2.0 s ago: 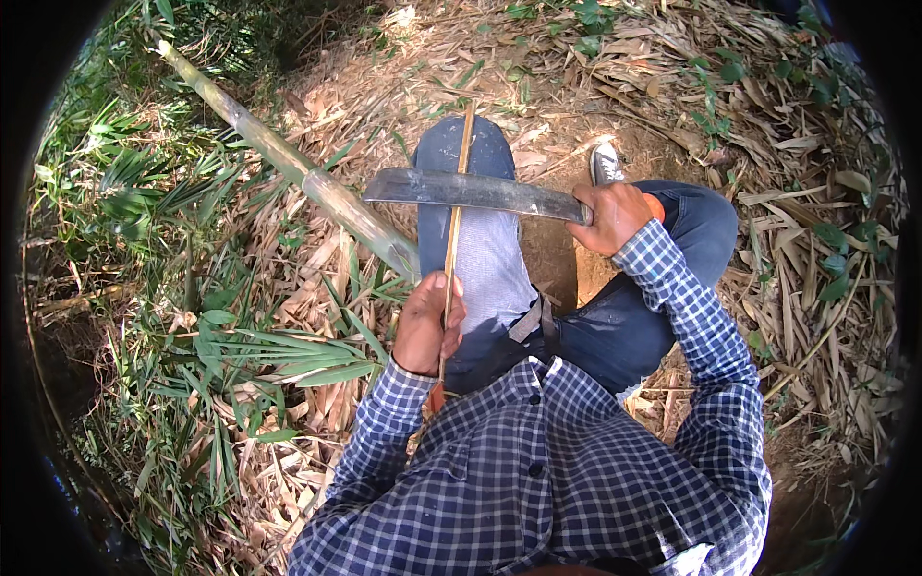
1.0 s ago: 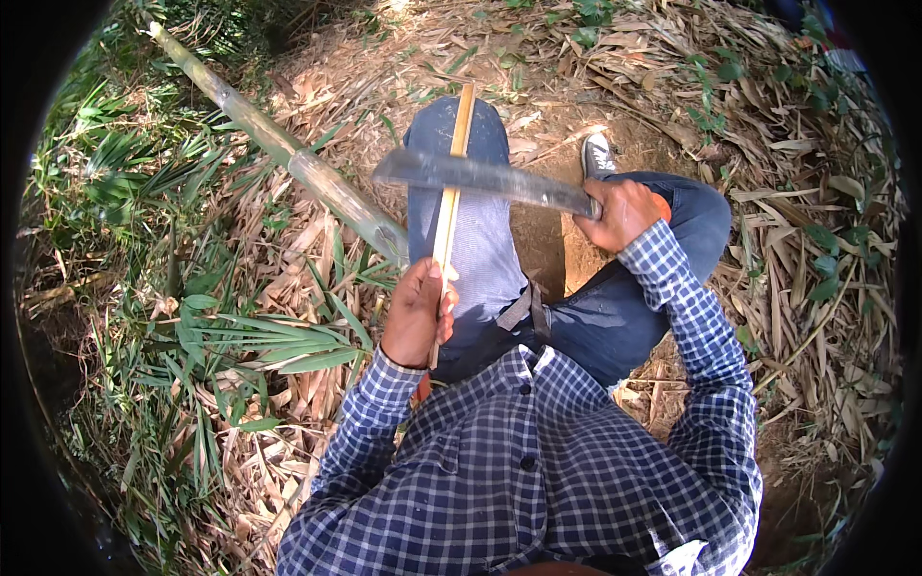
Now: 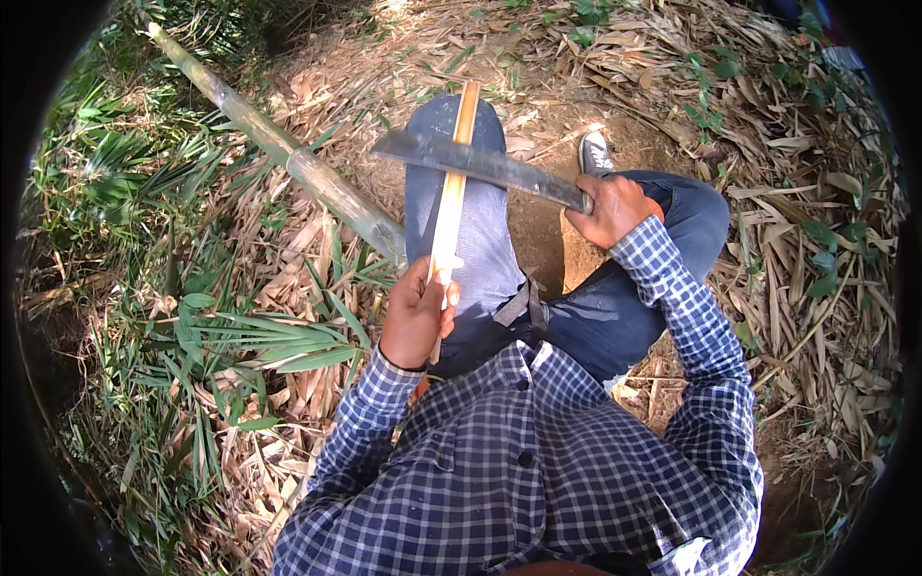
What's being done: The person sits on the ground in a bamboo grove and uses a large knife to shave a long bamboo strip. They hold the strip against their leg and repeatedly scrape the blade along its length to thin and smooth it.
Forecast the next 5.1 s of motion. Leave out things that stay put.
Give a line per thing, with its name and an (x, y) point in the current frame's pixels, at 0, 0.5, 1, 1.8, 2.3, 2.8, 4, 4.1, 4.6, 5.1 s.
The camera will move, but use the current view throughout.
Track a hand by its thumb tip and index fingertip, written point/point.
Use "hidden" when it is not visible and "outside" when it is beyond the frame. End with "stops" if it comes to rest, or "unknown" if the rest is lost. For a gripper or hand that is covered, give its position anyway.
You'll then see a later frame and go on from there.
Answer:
large knife with orange handle: (507, 171) (509, 141) (508, 156) (507, 136) (487, 165) (494, 152) (492, 158) (477, 212) (491, 159) (513, 110)
flat bamboo strip: (451, 219) (446, 214) (445, 218) (448, 214) (436, 208) (447, 216) (447, 205) (454, 185) (447, 207) (441, 207)
left hand: (445, 273)/(459, 264) (439, 272)/(454, 265) (435, 274)/(450, 275) (442, 275)/(451, 263) (433, 262)/(439, 242) (441, 273)/(447, 251) (436, 269)/(446, 252) (437, 259)/(444, 238) (433, 266)/(438, 241) (433, 273)/(430, 243)
right hand: (577, 210)/(585, 193) (570, 187)/(577, 173) (567, 194)/(574, 180) (562, 185)/(573, 171) (548, 194)/(556, 183) (550, 182)/(559, 169) (552, 203)/(564, 192) (541, 235)/(554, 225) (548, 192)/(555, 179) (551, 164)/(560, 156)

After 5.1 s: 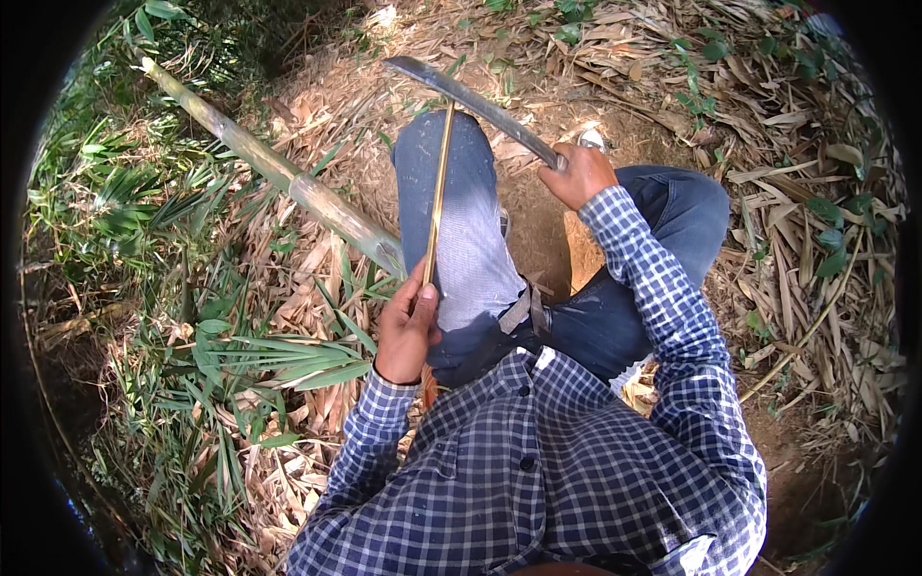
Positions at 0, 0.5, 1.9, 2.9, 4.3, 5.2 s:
large knife with orange handle: (500, 120) (480, 168) (477, 157) (477, 172) (472, 183) (468, 190)
right hand: (543, 170)/(552, 161) (534, 205)/(551, 199) (537, 187)/(543, 175) (533, 207)/(547, 196) (530, 209)/(542, 195) (529, 221)/(537, 208)

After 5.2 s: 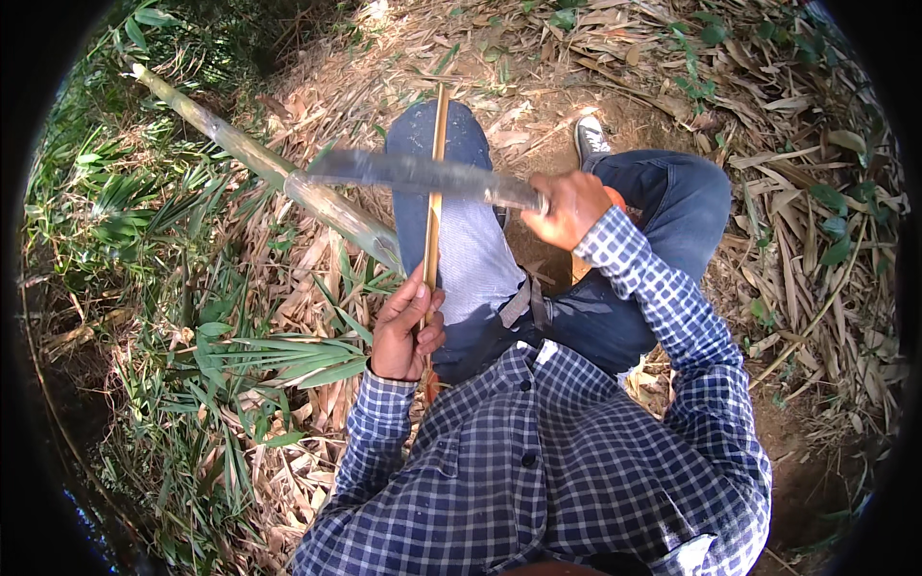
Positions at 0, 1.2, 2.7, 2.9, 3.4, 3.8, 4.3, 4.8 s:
large knife with orange handle: (464, 180) (480, 137) (470, 145) (458, 232) (470, 147) (476, 139) (571, 92) (645, 90)
flat bamboo strip: (434, 220) (432, 223) (427, 230) (431, 209) (426, 232) (430, 233) (448, 216) (496, 208)
left hand: (420, 286)/(429, 254) (413, 284)/(434, 257) (412, 282)/(436, 256) (413, 276)/(437, 253) (413, 287)/(435, 262) (414, 294)/(436, 267) (419, 300)/(413, 262) (405, 261)/(407, 218)
right hand: (527, 210)/(535, 196) (534, 191)/(539, 176) (531, 186)/(537, 170) (522, 233)/(528, 214) (529, 194)/(532, 177) (535, 183)/(537, 166) (559, 131)/(549, 143) (616, 125)/(614, 136)

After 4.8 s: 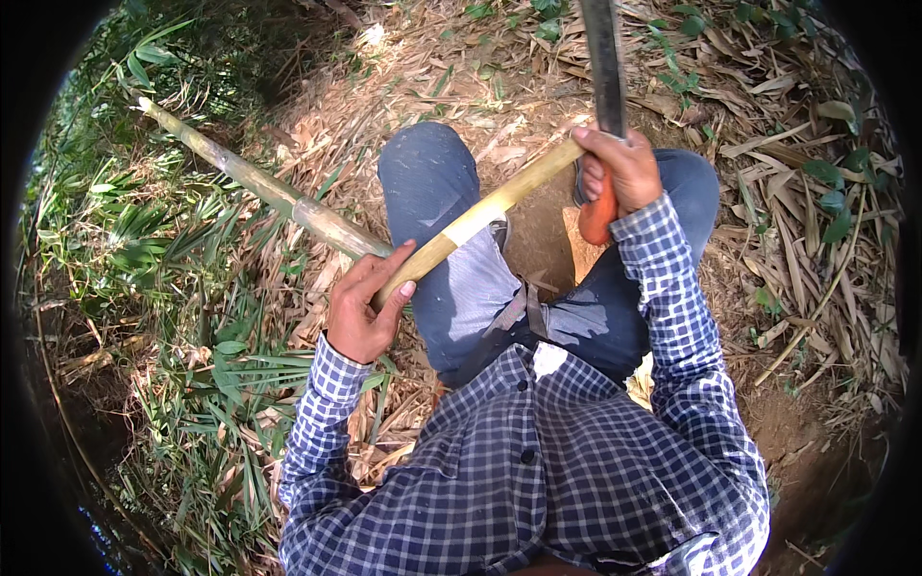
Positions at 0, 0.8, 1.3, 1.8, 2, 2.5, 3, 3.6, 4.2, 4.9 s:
large knife with orange handle: (608, 89) (808, 152) (618, 159) (575, 158) (519, 140) (458, 220) (465, 222) (463, 220) (472, 221) (466, 236)
flat bamboo strip: (475, 219) (625, 151) (448, 107) (447, 84) (416, 123) (422, 176) (427, 167) (420, 162) (425, 162) (428, 180)
left hand: (397, 275)/(396, 235) (361, 141)/(354, 125) (520, 149)/(530, 131) (457, 166)/(472, 167) (427, 189)/(445, 194) (428, 231)/(445, 243) (433, 230)/(450, 238) (412, 223)/(433, 234) (415, 226)/(435, 239) (425, 240)/(443, 244)
right hand: (584, 128)/(585, 139) (773, 149)/(763, 152) (586, 162)/(579, 176) (546, 213)/(540, 220) (535, 225)/(540, 216) (518, 241)/(533, 224) (522, 251)/(530, 225) (515, 251)/(525, 226) (521, 255)/(524, 225) (522, 254)/(538, 228)

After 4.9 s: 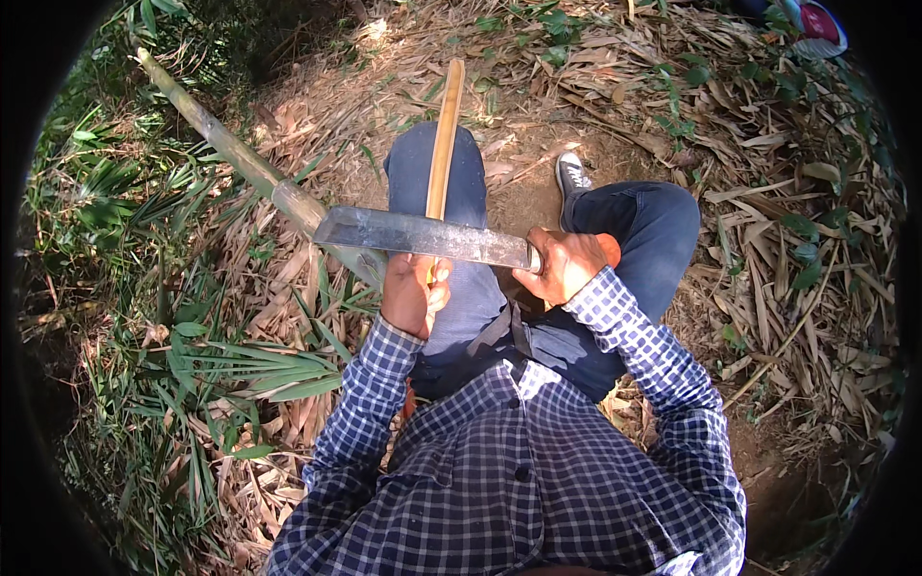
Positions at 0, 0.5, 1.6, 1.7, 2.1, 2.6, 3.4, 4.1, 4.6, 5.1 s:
large knife with orange handle: (464, 243) (475, 177) (473, 172) (454, 249) (465, 254) (488, 156) (480, 206) (488, 173) (495, 150) (464, 263)
flat bamboo strip: (439, 180) (436, 198) (424, 216) (429, 213) (427, 215) (427, 220) (429, 219) (423, 220) (422, 220) (418, 207)
left hand: (427, 241)/(443, 248) (423, 255)/(443, 268) (408, 284)/(428, 304) (410, 281)/(430, 298) (408, 284)/(430, 298) (406, 289)/(421, 303) (408, 285)/(413, 298) (403, 293)/(407, 304) (399, 294)/(404, 307) (415, 277)/(421, 262)
right hand: (519, 268)/(537, 245) (535, 224)/(548, 205) (538, 212)/(548, 197) (519, 258)/(530, 237) (530, 253)/(538, 231) (545, 211)/(550, 196) (536, 243)/(544, 222) (547, 212)/(553, 195) (547, 179)/(555, 165) (530, 273)/(542, 254)

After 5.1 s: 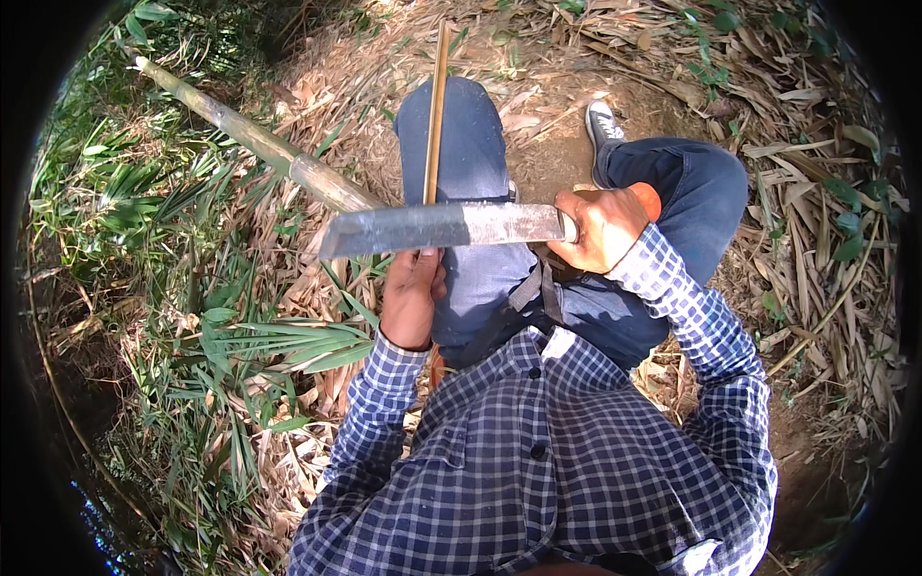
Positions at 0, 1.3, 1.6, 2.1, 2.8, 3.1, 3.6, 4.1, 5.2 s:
large knife with orange handle: (487, 225) (506, 156) (504, 145) (542, 85) (553, 82) stops
flat bamboo strip: (432, 170) (435, 176) (431, 182) (428, 155) (438, 143) (436, 140) (439, 129) stops
left hand: (433, 244)/(441, 226) (434, 261)/(433, 229) (428, 258)/(425, 231) (414, 224)/(429, 211) (437, 211)/(433, 213) (434, 204)/(432, 211) (429, 193)/(428, 203) stops
right hand: (557, 233)/(569, 212) (568, 171)/(574, 151) (558, 150)/(565, 135) (575, 133)/(586, 129) stops

